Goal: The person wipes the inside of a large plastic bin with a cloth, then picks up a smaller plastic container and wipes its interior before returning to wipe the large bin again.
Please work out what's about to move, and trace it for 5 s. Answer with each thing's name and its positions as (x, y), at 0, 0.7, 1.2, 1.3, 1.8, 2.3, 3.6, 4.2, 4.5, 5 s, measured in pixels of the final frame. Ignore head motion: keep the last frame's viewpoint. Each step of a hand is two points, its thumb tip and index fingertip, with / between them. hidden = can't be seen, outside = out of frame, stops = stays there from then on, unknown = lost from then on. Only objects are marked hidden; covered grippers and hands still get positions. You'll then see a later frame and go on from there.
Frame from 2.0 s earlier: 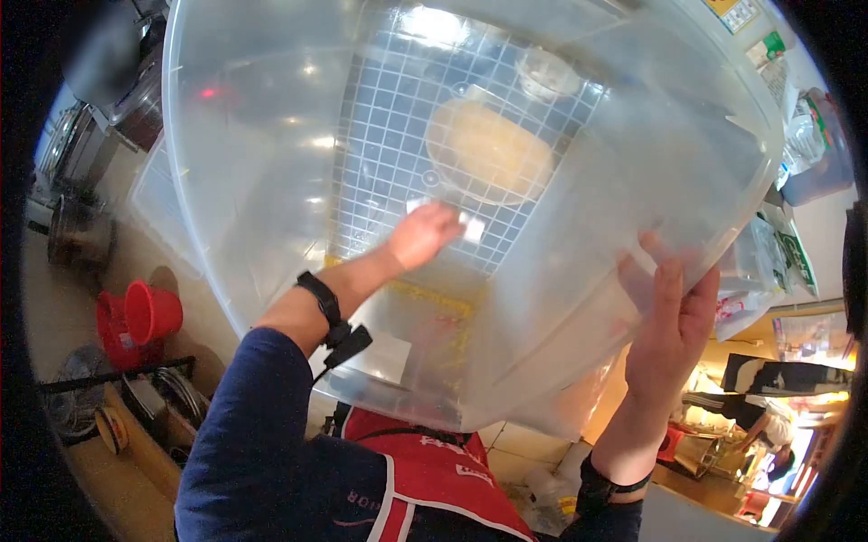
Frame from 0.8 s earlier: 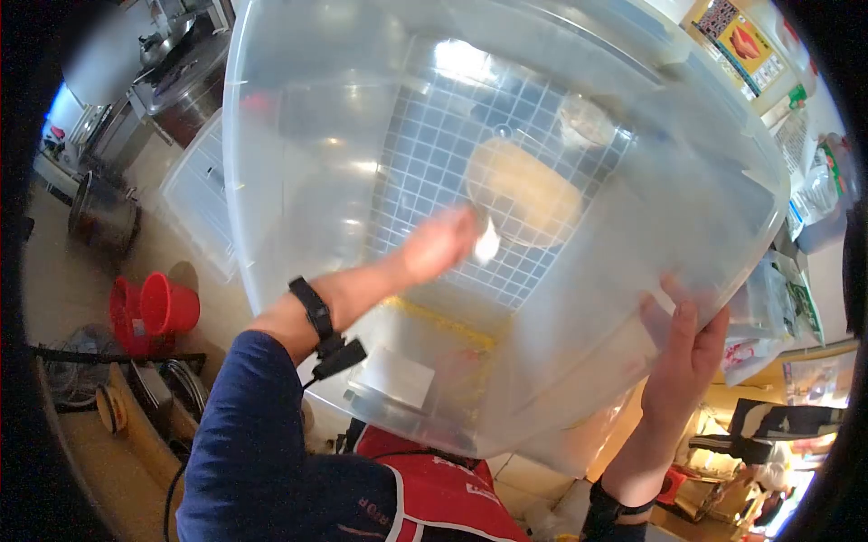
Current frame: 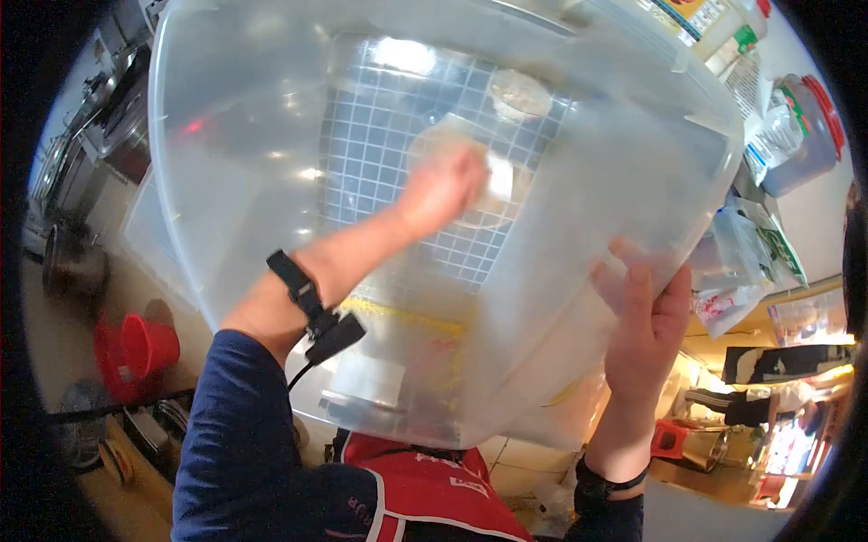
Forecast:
large translucent plastic bin: (434, 183) (449, 190) (404, 193) (406, 196) (407, 181) (428, 175) (405, 191) (405, 189) (412, 192) (436, 191)
small white wiping cloth: (495, 178) (462, 279) (354, 77) (347, 105) (451, 213) (490, 197) (486, 225) (585, 124) (531, 121) (616, 256)
left hand: (471, 188)/(476, 180) (459, 289)/(468, 283) (351, 120)/(361, 101) (342, 142)/(351, 119) (419, 226)/(432, 212) (469, 198)/(484, 182) (473, 206)/(489, 205) (588, 127)/(592, 114) (521, 133)/(531, 111) (577, 257)/(604, 248)
right hand: (644, 267)/(647, 243) (628, 263)/(641, 241) (641, 280)/(648, 249) (640, 281)/(649, 248) (642, 275)/(654, 241) (642, 277)/(652, 242) (629, 282)/(645, 242) (628, 290)/(635, 262) (627, 287)/(636, 260) (634, 282)/(645, 250)

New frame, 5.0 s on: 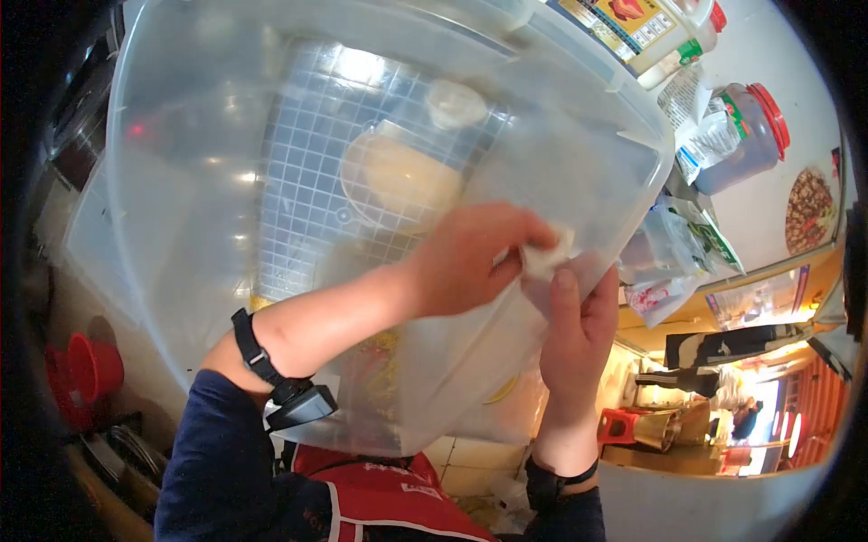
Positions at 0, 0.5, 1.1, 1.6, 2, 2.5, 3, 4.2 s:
large translucent plastic bin: (373, 196) (349, 250) (333, 265) (328, 248) (280, 247) (179, 218) (210, 210) (237, 291)
small white wiping cloth: (547, 253) (464, 304) (414, 333) (218, 340) (154, 259) (139, 264) (149, 299) (398, 418)
left hand: (509, 256)/(535, 246) (419, 390)/(437, 392) (402, 342)/(411, 338) (215, 344)/(204, 327) (145, 263)/(139, 245) (136, 268)/(126, 248) (149, 260)/(138, 235) (154, 279)/(137, 276)
right hand: (566, 277)/(575, 247) (572, 267)/(574, 239) (565, 286)/(569, 251) (562, 286)/(568, 252) (571, 287)/(579, 250) (231, 350)/(263, 251) (160, 288)/(154, 266) (395, 420)/(403, 414)

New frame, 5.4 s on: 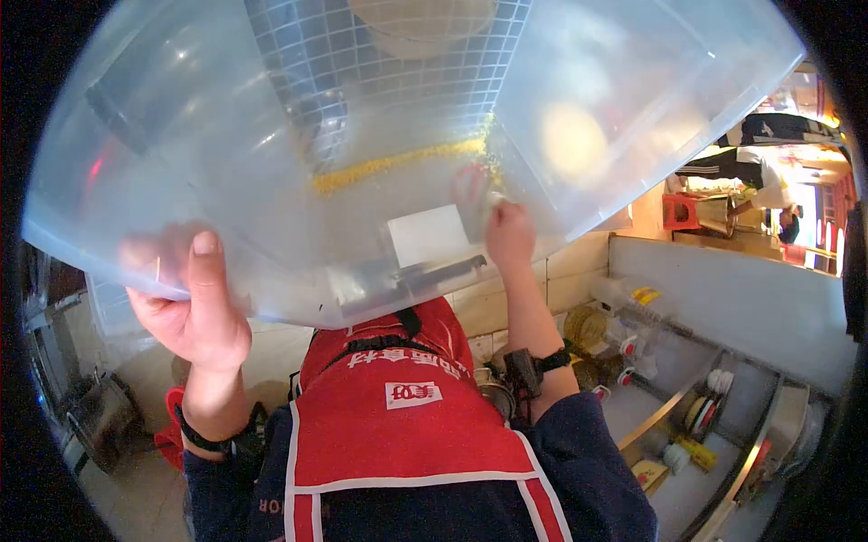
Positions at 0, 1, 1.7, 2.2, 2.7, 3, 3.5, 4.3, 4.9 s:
large translucent plastic bin: (400, 102) (367, 132) (400, 75) (408, 72) (419, 76) (418, 61) (407, 45) (412, 39) (420, 41)
small white wiping cloth: (494, 201) (417, 247) (486, 151) (483, 140) (467, 144) (405, 167) (487, 120) (506, 147) (471, 152)
left hand: (203, 229)/(182, 271) (213, 240)/(194, 256) (218, 238)/(186, 262) (217, 239)/(184, 265) (220, 239)/(187, 266) (223, 237)/(186, 266) (223, 235)/(188, 262) (220, 227)/(188, 255) (222, 235)/(188, 263)
right hand: (482, 220)/(483, 223) (414, 265)/(409, 250) (476, 167)/(478, 163) (479, 152)/(479, 154) (446, 163)/(446, 166) (423, 171)/(425, 170) (479, 134)/(485, 119) (506, 147)/(495, 156) (477, 159)/(478, 162)

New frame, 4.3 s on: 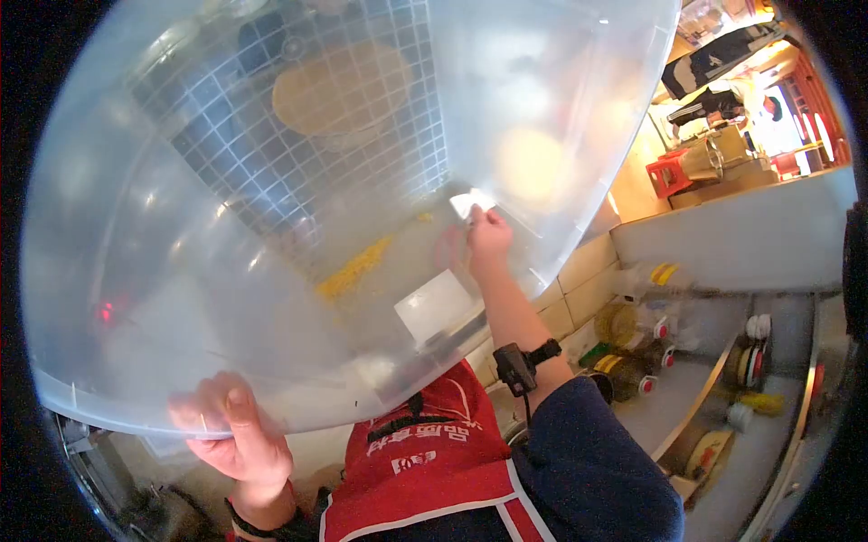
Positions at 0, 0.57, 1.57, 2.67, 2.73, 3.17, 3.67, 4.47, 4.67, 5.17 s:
large translucent plastic bin: (332, 163) (341, 159) (344, 170) (343, 163) (341, 163) (330, 163) (300, 173) (267, 185) (278, 184) (259, 204)
small white wiping cloth: (472, 203) (443, 215) (450, 200) (368, 246) (402, 216) (349, 228) (326, 242) (292, 259) (320, 273) (331, 278)
left hand: (235, 388)/(218, 414) (239, 393)/(219, 419) (243, 395)/(222, 422) (243, 396)/(222, 423) (243, 397)/(221, 423) (253, 392)/(228, 418) (253, 401)/(225, 425) stops
right hand: (472, 204)/(465, 216) (451, 220)/(453, 223) (442, 210)/(444, 205) (388, 248)/(385, 237) (406, 231)/(407, 218) (363, 237)/(359, 223) (344, 249)/(333, 243) (309, 272)/(295, 267) (334, 277)/(324, 274) (344, 284)/(337, 274)

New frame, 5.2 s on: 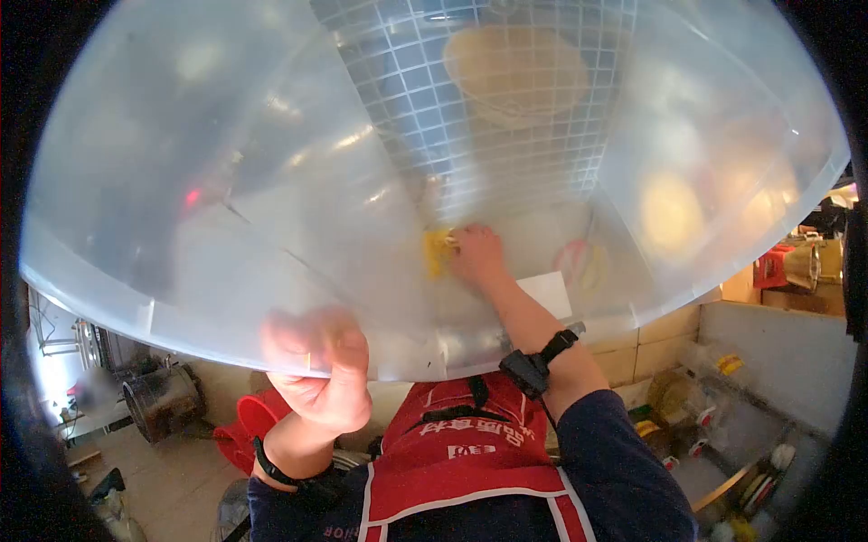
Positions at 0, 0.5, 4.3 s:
large translucent plastic bin: (458, 135) (459, 132) (531, 81)
small white wiping cloth: (452, 240) (436, 233) hidden
left hand: (357, 337)/(315, 349) (357, 337)/(323, 348) (311, 225)/(300, 205)
right hand: (462, 251)/(459, 239) (445, 242)/(438, 235) (606, 272)/(601, 267)

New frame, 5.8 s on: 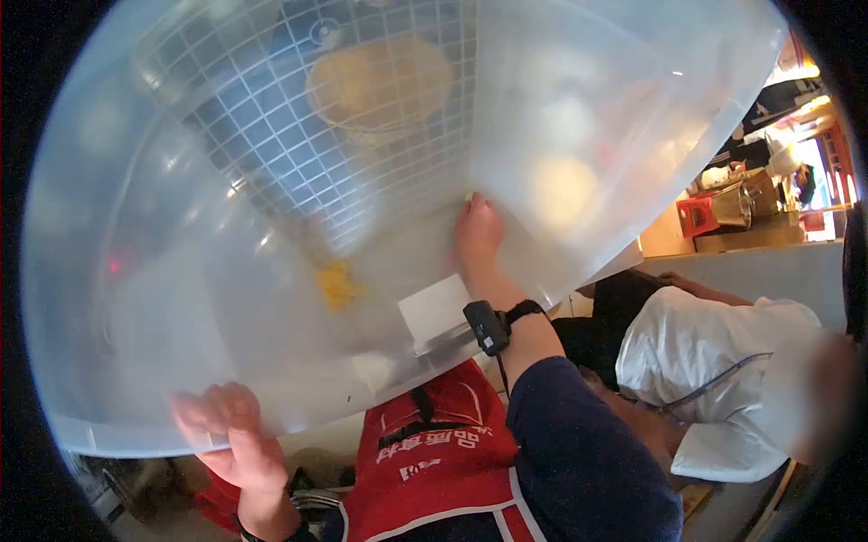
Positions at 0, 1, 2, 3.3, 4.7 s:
large translucent plastic bin: (366, 163) (342, 188) (343, 205) (291, 238) (263, 274)
small white wiping cloth: (469, 198) (351, 266) (436, 227) (364, 259) (330, 319)
left hand: (239, 408)/(218, 423) (256, 428)/(231, 439) (247, 430)/(232, 444) (252, 430)/(230, 443) (254, 424)/(236, 444)
right hand: (470, 207)/(477, 199) (357, 266)/(358, 266) (431, 237)/(434, 236) (370, 263)/(372, 261) (336, 326)/(335, 320)

